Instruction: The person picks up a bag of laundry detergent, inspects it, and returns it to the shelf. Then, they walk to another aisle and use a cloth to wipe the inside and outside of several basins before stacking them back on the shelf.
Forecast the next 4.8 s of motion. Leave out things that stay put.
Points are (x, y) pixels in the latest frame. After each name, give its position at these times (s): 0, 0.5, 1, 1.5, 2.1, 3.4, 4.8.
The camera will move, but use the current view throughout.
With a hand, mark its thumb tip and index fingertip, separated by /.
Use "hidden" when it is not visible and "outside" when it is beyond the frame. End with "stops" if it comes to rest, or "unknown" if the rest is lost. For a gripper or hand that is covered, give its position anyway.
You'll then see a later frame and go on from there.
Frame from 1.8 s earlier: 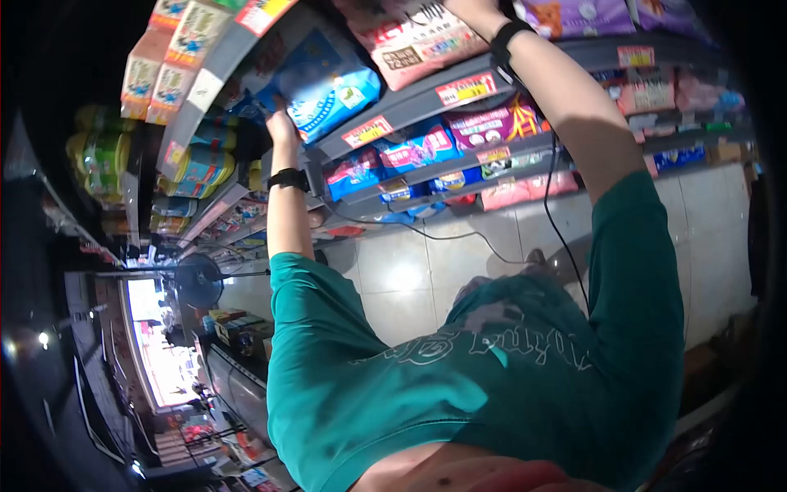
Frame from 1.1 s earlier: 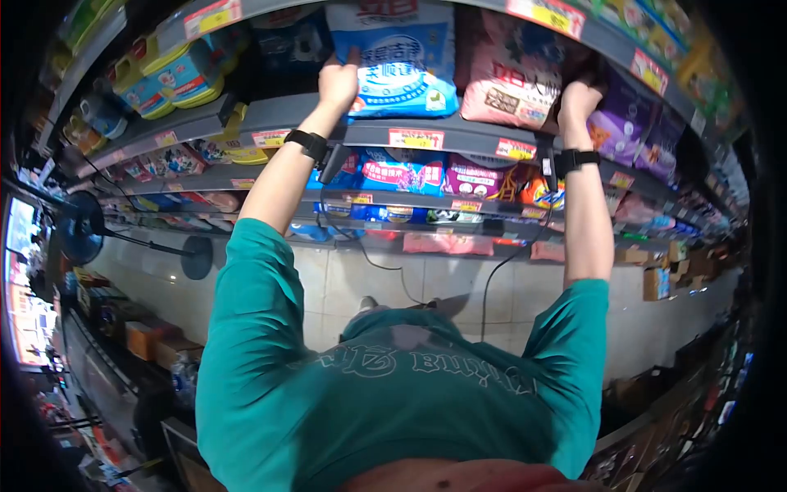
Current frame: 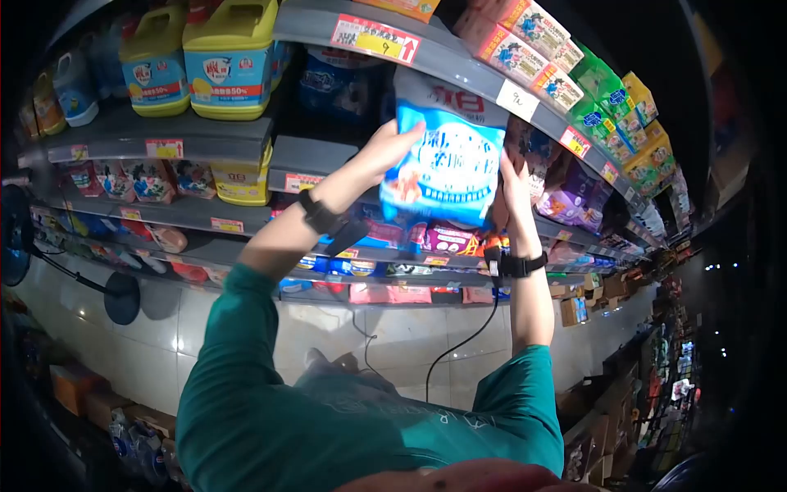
blue and white detergent bag: (445, 150) (419, 269) (430, 342) (442, 387) (362, 376) (343, 363) (332, 363)
brown cloth: (499, 209) (476, 325) (458, 400) (413, 447) (398, 416) (388, 394) hidden
left hand: (421, 123)/(427, 133) (367, 285)/(388, 278) (406, 390)/(415, 384) (412, 444)/(417, 434) (332, 424)/(346, 410) (308, 410)/(316, 399) (248, 422)/(270, 406)
right hand: (497, 156)/(497, 143) (475, 297)/(473, 283) (453, 405)/(470, 390) (420, 448)/(421, 444) (393, 420)/(400, 412) (381, 385)/(405, 376) (346, 391)/(329, 379)

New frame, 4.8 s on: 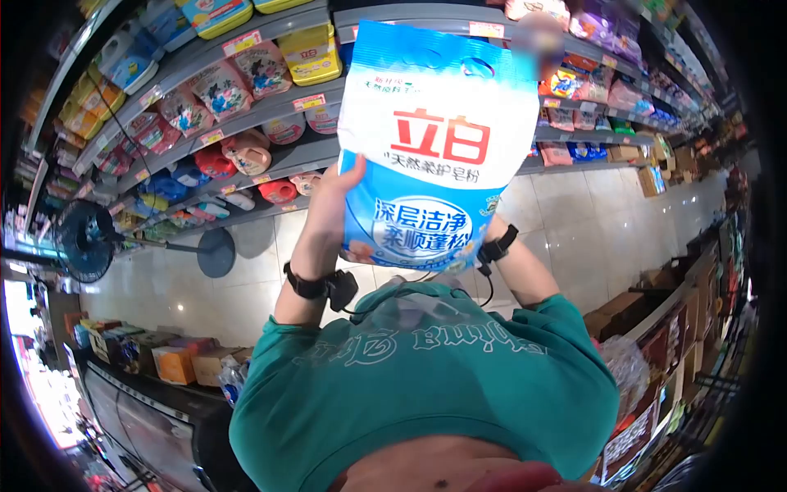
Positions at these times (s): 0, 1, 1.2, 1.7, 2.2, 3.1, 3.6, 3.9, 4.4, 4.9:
blue and white detergent bag: (433, 148) (489, 123) (425, 113) (488, 130) (516, 130) (400, 40) (511, 43) (493, 50) outside outside
brown cloth: hidden hidden (523, 172) (551, 171) (563, 138) (493, 34) hidden hidden hidden outside
left hand: (361, 154)/(382, 149) (455, 133)/(456, 118) (472, 145)/(486, 141) (531, 152)/(545, 160) (557, 163)/(567, 164) (443, 47)/(469, 43) (511, 43)/(500, 22) (472, 24)/(463, 27) outside outside
right hand: (452, 179)/(433, 177) (530, 160)/(526, 127) (528, 202)/(516, 183) (557, 180)/(543, 163) (576, 154)/(569, 144) (496, 56)/(489, 22) (540, 42)/(529, 41) (534, 31)/(521, 28) outside outside

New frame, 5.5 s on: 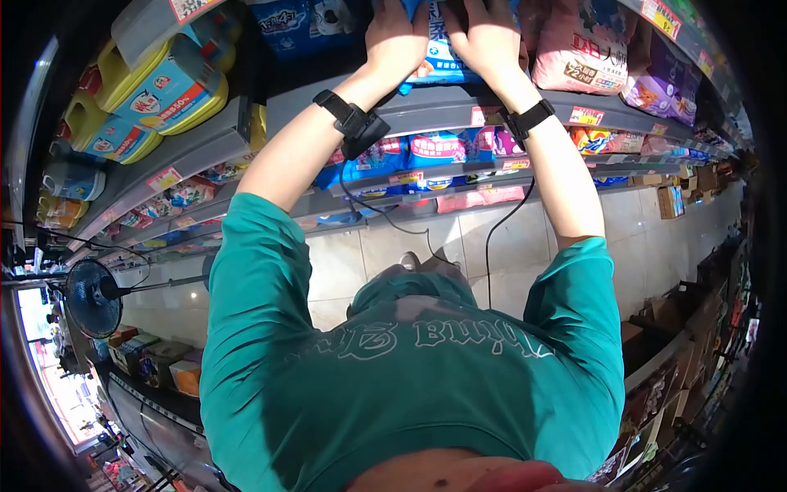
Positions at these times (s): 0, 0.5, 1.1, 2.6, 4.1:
blue and white detergent bag: (438, 37) (436, 69) (477, 62) (435, 73) (435, 73)
brown cloth: hidden hidden (548, 181) (509, 272) (516, 315)
left hand: (427, 10)/outside (413, 11)/outside (412, 12)/(375, 1) (332, 192)/(321, 190) (338, 198)/(339, 193)
right hand: (451, 7)/outside (445, 15)/outside (560, 176)/(563, 160) (554, 259)/(532, 254) (545, 310)/(532, 302)

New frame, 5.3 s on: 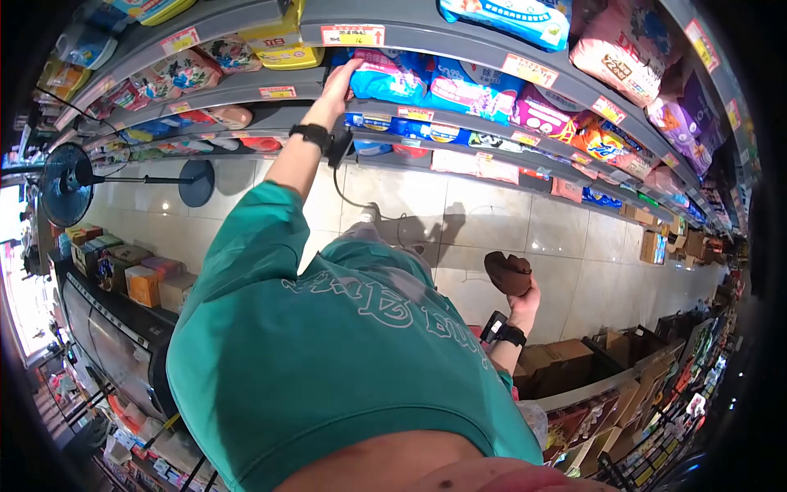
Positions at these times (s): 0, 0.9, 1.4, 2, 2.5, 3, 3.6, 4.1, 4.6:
blue and pink detergent pouch: (389, 79) (377, 87) (379, 113) (390, 165) (383, 167) (397, 171) (466, 185) (447, 176) (435, 214)
brown cloth: (508, 273) (478, 296) (506, 268) (433, 144) (424, 159) (453, 181) (543, 216) (449, 258) (519, 237)
left hand: (360, 64)/(363, 66) (357, 78)/(364, 66) (348, 118)/(355, 97) (354, 195)/(368, 158) (352, 191)/(368, 162) (372, 178)/(378, 157) (410, 183)/(412, 180) (432, 194)/(462, 185) (446, 222)/(474, 217)
right hand: (533, 272)/(523, 261) (504, 303)/(498, 290) (536, 268)/(527, 252) (426, 150)/(438, 133) (422, 164)/(435, 151) (428, 179)/(448, 165) (518, 209)/(532, 208) (429, 286)/(425, 256) (498, 255)/(534, 217)

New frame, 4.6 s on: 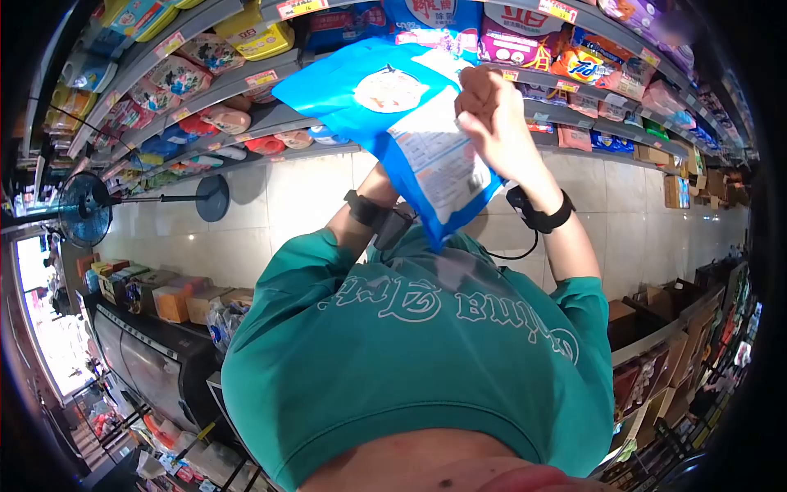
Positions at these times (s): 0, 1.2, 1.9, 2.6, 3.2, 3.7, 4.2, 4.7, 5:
blue and pink detergent pouch: (403, 129) (392, 151) (366, 157) (347, 169) (337, 186) (350, 200) (337, 196) (332, 183) (339, 176)
brown cloth: (471, 101) (425, 140) (423, 183) (455, 118) (456, 144) (460, 131) (454, 153) (476, 125) (435, 155)
left hand: (405, 119)/(438, 117) (403, 159)/(430, 151) (393, 162)/(413, 155) (360, 175)/(380, 163) (366, 186)/(389, 175) (355, 218)/(381, 205) (357, 218)/(383, 206) (350, 210)/(377, 197) (358, 195)/(384, 185)
right hand: (457, 126)/(478, 76) (405, 205)/(383, 188) (428, 224)/(404, 208) (453, 143)/(450, 118) (435, 152)/(456, 118) (446, 155)/(440, 114) (428, 158)/(427, 127) (482, 127)/(472, 105) (421, 168)/(428, 138)

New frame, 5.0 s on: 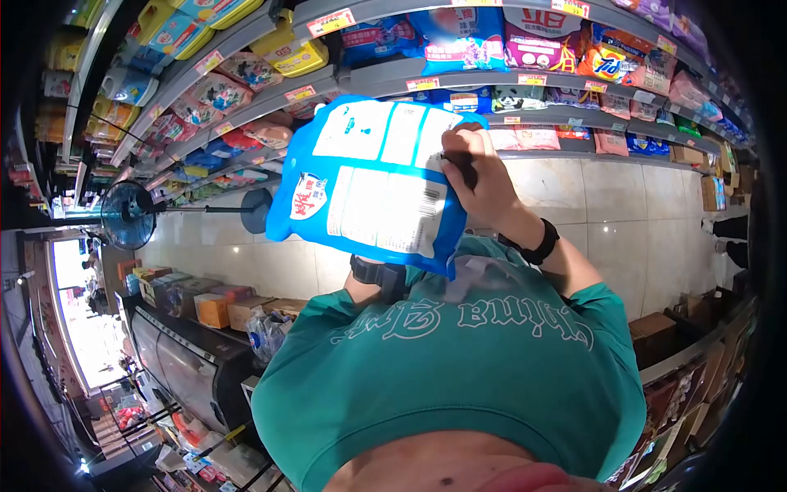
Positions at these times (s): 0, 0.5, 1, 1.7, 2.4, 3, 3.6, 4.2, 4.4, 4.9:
blue and pink detergent pouch: (373, 178) (389, 165) (393, 136) (413, 130) (376, 55) (386, 51) hidden hidden hidden hidden
brown cloth: (460, 154) (461, 128) (455, 145) (455, 88) (487, 125) (512, 159) (476, 404) (524, 434) (594, 416) (691, 396)
left hand: (391, 197)/(417, 188) (408, 171)/(434, 166) (423, 132)/(447, 129) (377, 102)/(400, 105) (337, 30)/(340, 29) (466, 120)/(473, 122) (513, 335)/(528, 342) (555, 383)/(564, 386) (607, 355)/(614, 352) (701, 344)/(703, 341)
right hand: (448, 167)/(452, 138) (449, 138)/(447, 120) (417, 179)/(436, 124) (433, 101)/(433, 87) (400, 24)/(405, 12) (535, 150)/(520, 147) (486, 417)/(492, 409) (527, 444)/(526, 437) (601, 419)/(601, 415) (693, 397)/(691, 397)

